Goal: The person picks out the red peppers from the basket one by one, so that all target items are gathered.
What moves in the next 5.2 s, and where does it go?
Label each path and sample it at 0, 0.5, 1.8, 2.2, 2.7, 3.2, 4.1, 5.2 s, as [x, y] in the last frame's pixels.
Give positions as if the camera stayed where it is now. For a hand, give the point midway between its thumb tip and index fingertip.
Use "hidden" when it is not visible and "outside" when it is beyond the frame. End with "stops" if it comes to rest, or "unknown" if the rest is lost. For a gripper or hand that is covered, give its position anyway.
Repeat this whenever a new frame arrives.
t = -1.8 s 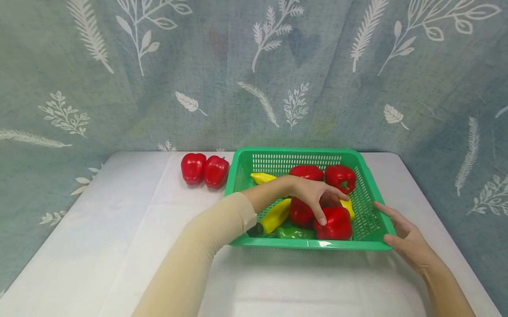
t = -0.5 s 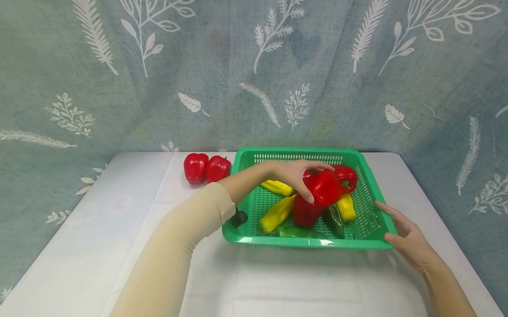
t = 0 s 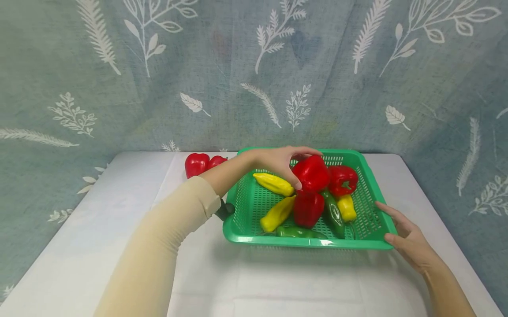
red bell pepper: [312, 173] [287, 165] [212, 142] [199, 146] [181, 154] [167, 165] [172, 169] [175, 167]
left hand: [302, 171] [279, 161] [204, 140] [192, 143] [173, 153] [161, 162] [164, 169] [168, 155]

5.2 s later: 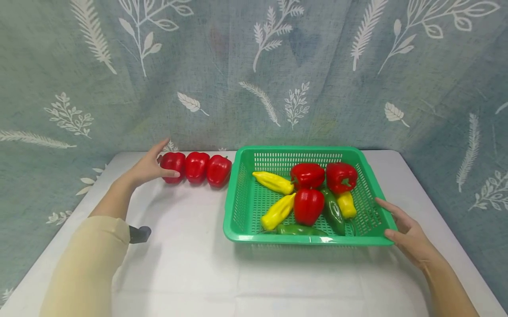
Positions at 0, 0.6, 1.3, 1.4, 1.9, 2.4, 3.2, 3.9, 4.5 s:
left hand: [166, 155] [186, 143] [217, 119] [224, 117] [263, 126] [300, 156] [304, 197] [303, 208] [302, 203]

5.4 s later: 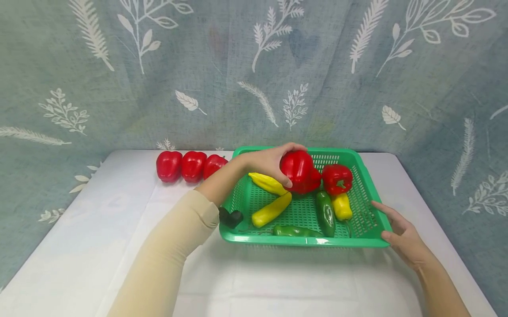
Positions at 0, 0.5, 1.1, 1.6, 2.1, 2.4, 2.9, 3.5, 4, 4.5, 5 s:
red bell pepper: [297, 169] [276, 160] [248, 155] [214, 161] [180, 169] [163, 178] [155, 190] [157, 194] stops
left hand: [289, 168] [268, 157] [239, 152] [203, 159] [170, 167] [154, 176] [147, 188] [148, 195] [146, 187] [154, 166] [173, 149]

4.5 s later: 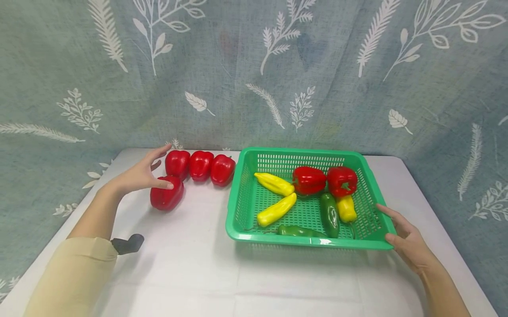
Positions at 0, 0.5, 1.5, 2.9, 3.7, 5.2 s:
left hand: [164, 164] [183, 148] [237, 125] [307, 172] [296, 187] [303, 185]

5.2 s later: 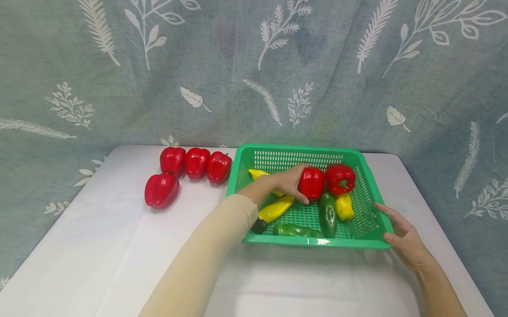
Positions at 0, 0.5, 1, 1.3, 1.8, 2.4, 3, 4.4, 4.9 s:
red bell pepper: [311, 183] [311, 182] [311, 178] [308, 172] [295, 164] [274, 167] [240, 184] [189, 205] [189, 199]
left hand: [301, 183] [299, 184] [299, 180] [295, 172] [283, 163] [261, 169] [228, 186] [180, 202] [181, 197]

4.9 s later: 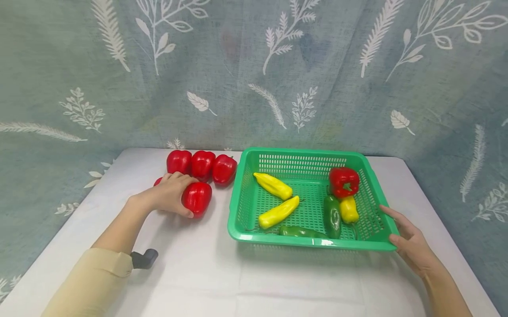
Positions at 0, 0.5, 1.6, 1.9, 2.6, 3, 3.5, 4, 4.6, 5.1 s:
red bell pepper: [344, 182] [344, 182] [344, 182] [344, 182] [344, 182] [344, 182] [344, 182] [343, 184] [338, 180] [329, 177]
left hand: [187, 198] [180, 194] [203, 164] [219, 149] [280, 146] [316, 161] [341, 182] [338, 190] [331, 180] [325, 174]

